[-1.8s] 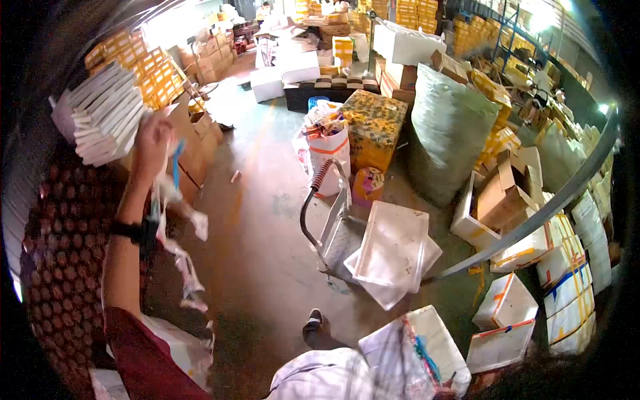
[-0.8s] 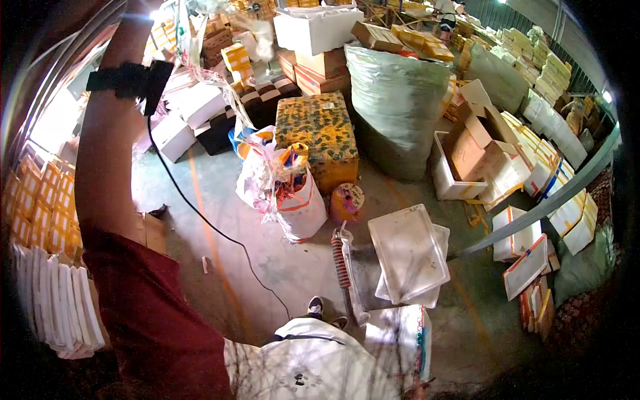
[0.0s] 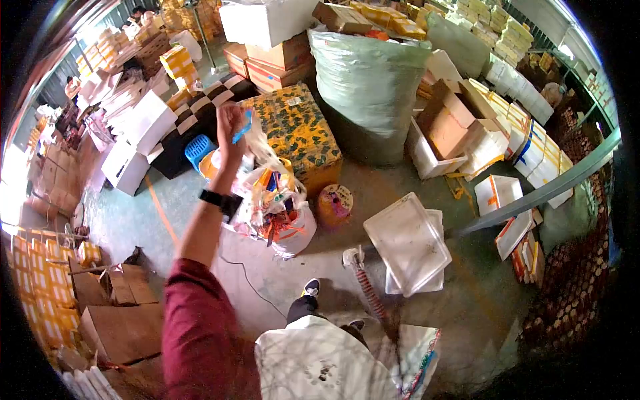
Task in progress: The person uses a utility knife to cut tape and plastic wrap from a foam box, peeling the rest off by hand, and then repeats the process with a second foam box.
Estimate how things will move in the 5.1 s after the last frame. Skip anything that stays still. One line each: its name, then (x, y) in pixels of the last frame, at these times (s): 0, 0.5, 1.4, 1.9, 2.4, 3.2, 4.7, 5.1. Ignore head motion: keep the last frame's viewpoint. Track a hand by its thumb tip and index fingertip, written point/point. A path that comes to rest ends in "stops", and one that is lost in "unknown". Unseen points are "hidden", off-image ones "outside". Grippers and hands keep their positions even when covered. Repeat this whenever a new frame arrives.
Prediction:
white foam box: (410, 360) (388, 371) outside outside (512, 398) (558, 355) (580, 284) (582, 273)
red and black utility knife: hidden hidden outside outside outside (546, 382) (576, 315) (579, 304)
crumpled tape and plastic strip: (255, 145) (270, 184) hidden hidden hidden hidden hidden hidden
printed tape with blue plastic: (424, 365) (402, 385) outside outside (508, 398) (552, 361) (575, 299) (579, 288)
left hand: (241, 112)/(238, 111) (264, 195)/(262, 190) (415, 391)/(420, 389) outside (517, 381)/(519, 381) (559, 339)/(558, 338) (574, 285)/(576, 284) (579, 274)/(581, 273)
right hand: (405, 366)/(401, 375) (388, 375)/(381, 384) outside outside outside (545, 382)/(546, 379) (574, 315)/(575, 313) (577, 304)/(578, 303)

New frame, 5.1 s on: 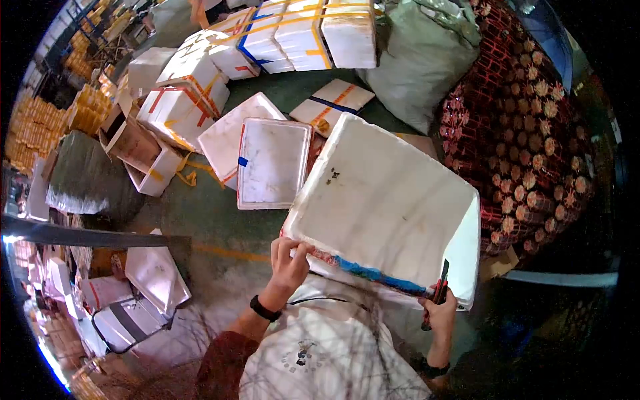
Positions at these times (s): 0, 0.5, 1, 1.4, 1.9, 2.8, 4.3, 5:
white foam box: (385, 210) (398, 191) (391, 192) (391, 189) (387, 185) (413, 188) (375, 173) (350, 168)
red and black utility knife: (437, 295) (454, 248) (442, 236) (439, 228) (438, 228) (400, 215) (404, 238) (413, 209)
printed tape with blue plastic: (370, 274) (386, 237) (377, 217) (375, 205) (372, 197) (362, 212) (332, 217) (325, 173)
left hand: (300, 254)/(307, 247) (323, 220)/(324, 215) (308, 196)/(306, 196) (316, 196)/(316, 180) (314, 171)/(315, 171) (351, 210)/(362, 205) (334, 232)/(329, 224) (339, 188)/(338, 179)
right hand: (421, 300)/(433, 291) (438, 256)/(447, 246) (424, 242)/(434, 232) (424, 235)/(433, 227) (420, 231)/(430, 228) (389, 221)/(400, 224) (397, 249)/(402, 241) (400, 212)/(403, 212)

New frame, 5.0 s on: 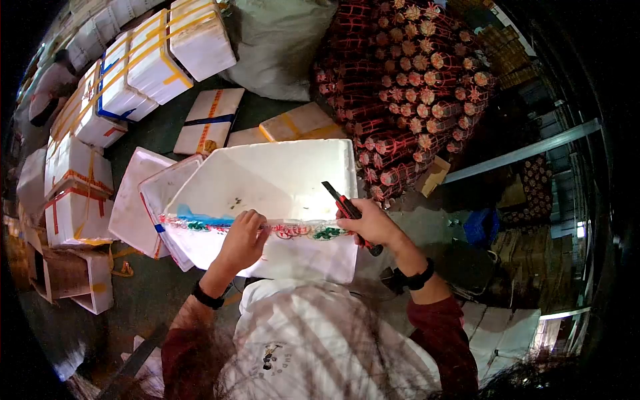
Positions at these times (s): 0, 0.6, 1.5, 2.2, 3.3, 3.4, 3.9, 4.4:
white foam box: (270, 208) (282, 204) (293, 204) (277, 204) (325, 204) (329, 203) (303, 194) (298, 204)
red and black utility knife: (349, 213) (355, 216) (357, 218) (309, 195) (334, 192) (334, 191) (394, 182) (400, 185)
printed tape with blue plastic: (250, 226) (251, 229) (256, 228) (206, 186) (254, 161) (254, 160) (223, 149) (222, 173)
left hand: (271, 232)/(265, 225) (283, 235)/(281, 233) (303, 236)/(305, 234) (253, 216)/(253, 195) (289, 184)/(276, 200) (285, 186)/(279, 203) (197, 200)/(198, 209) (181, 230)/(189, 229)
right hand: (339, 224)/(341, 220) (343, 225)/(344, 222) (346, 229)/(343, 222) (301, 227)/(291, 201) (317, 214)/(317, 195) (317, 212)/(318, 193) (381, 207)/(372, 184) (390, 213)/(379, 189)

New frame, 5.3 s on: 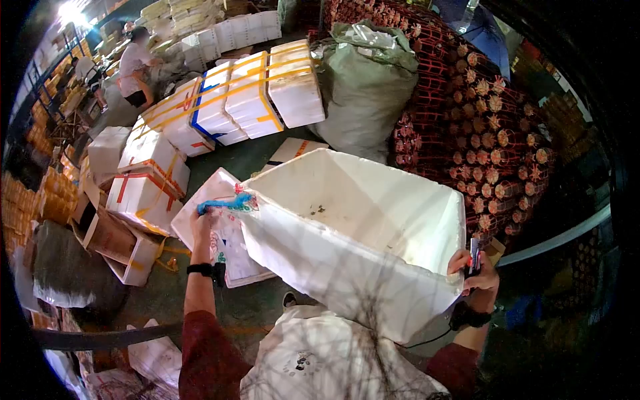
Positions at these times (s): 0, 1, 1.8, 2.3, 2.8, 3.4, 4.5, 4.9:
white foam box: (358, 240) (362, 243) (284, 239) (299, 239) (316, 227) (340, 240) (218, 277) (242, 234)
red and black utility knife: (472, 262) (470, 263) (334, 245) (358, 253) (410, 238) (463, 225) (273, 242) (360, 206)
printed tape with blue plastic: (230, 203) (247, 239) (285, 227) (220, 260) (218, 286) (147, 261) (105, 247) (155, 322)
left hand: (209, 209)/(211, 209) (264, 197)/(259, 203) (312, 260)/(308, 267) (195, 255)/(199, 265) (156, 266)/(162, 272) (121, 281)/(121, 283) (40, 235)/(48, 222) (92, 329)/(94, 330)
right hand: (464, 285)/(456, 272) (462, 285)/(455, 273) (318, 259)/(324, 241) (347, 266)/(350, 252) (399, 255)/(399, 239) (453, 254)/(452, 238) (254, 249)/(264, 241) (345, 219)/(347, 208)

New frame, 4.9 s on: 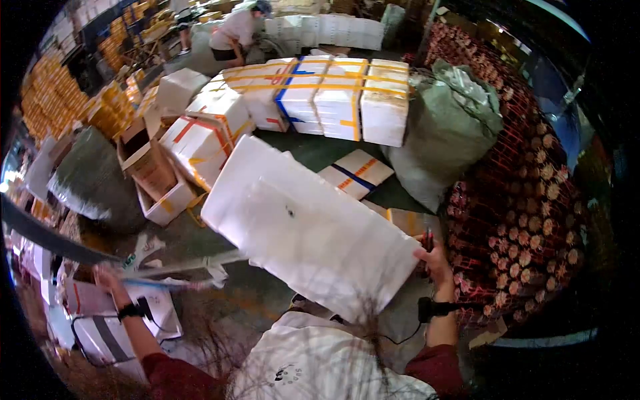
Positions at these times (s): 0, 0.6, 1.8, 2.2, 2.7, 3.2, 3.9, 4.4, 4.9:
white foam box: (312, 228) (388, 286) (407, 279) (399, 289) (433, 287) (419, 301) (416, 305) (408, 293) (372, 282)
red and black utility knife: (429, 245) (470, 265) (500, 293) (498, 302) (513, 329) (510, 323) (507, 334) (493, 329) (433, 301)
printed tape with blue plastic: (170, 270) (243, 277) (346, 287) (333, 298) (225, 251) (322, 283) (318, 272) (271, 295) (262, 358)
left hand: (99, 249)/(102, 251) (236, 253)/(233, 250) (391, 261)/(378, 258) (364, 265)/(356, 266) (200, 228)/(200, 224) (350, 252)/(339, 259) (310, 232)/(309, 234) (234, 279)/(233, 283) (232, 350)/(237, 355)
right hand: (414, 252)/(416, 242) (454, 281)/(461, 271) (481, 305)/(489, 295) (483, 315)/(489, 305) (503, 330)/(510, 322) (495, 331)/(502, 321) (492, 345)/(498, 335) (476, 337)/(484, 324) (419, 313)/(426, 302)

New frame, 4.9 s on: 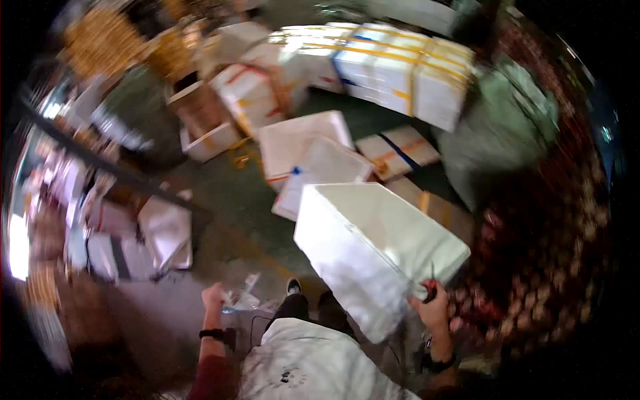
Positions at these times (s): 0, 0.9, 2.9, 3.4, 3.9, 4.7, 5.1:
white foam box: (378, 252) (185, 349) outside outside outside outside hidden
red and black utility knife: (430, 290) (160, 371) outside (192, 375) (157, 368) (101, 327) (105, 302)
printed tape with blue plastic: (245, 297) outside outside outside outside (100, 322) (101, 299)
left hand: (218, 280)/(222, 287) outside outside outside outside (103, 330)/(105, 326) (99, 309)/(105, 311)
right hand: (410, 299)/(422, 288) (160, 377)/(161, 372) outside (196, 378)/(197, 378) (159, 372)/(161, 370) (99, 326)/(99, 320) (103, 302)/(105, 297)

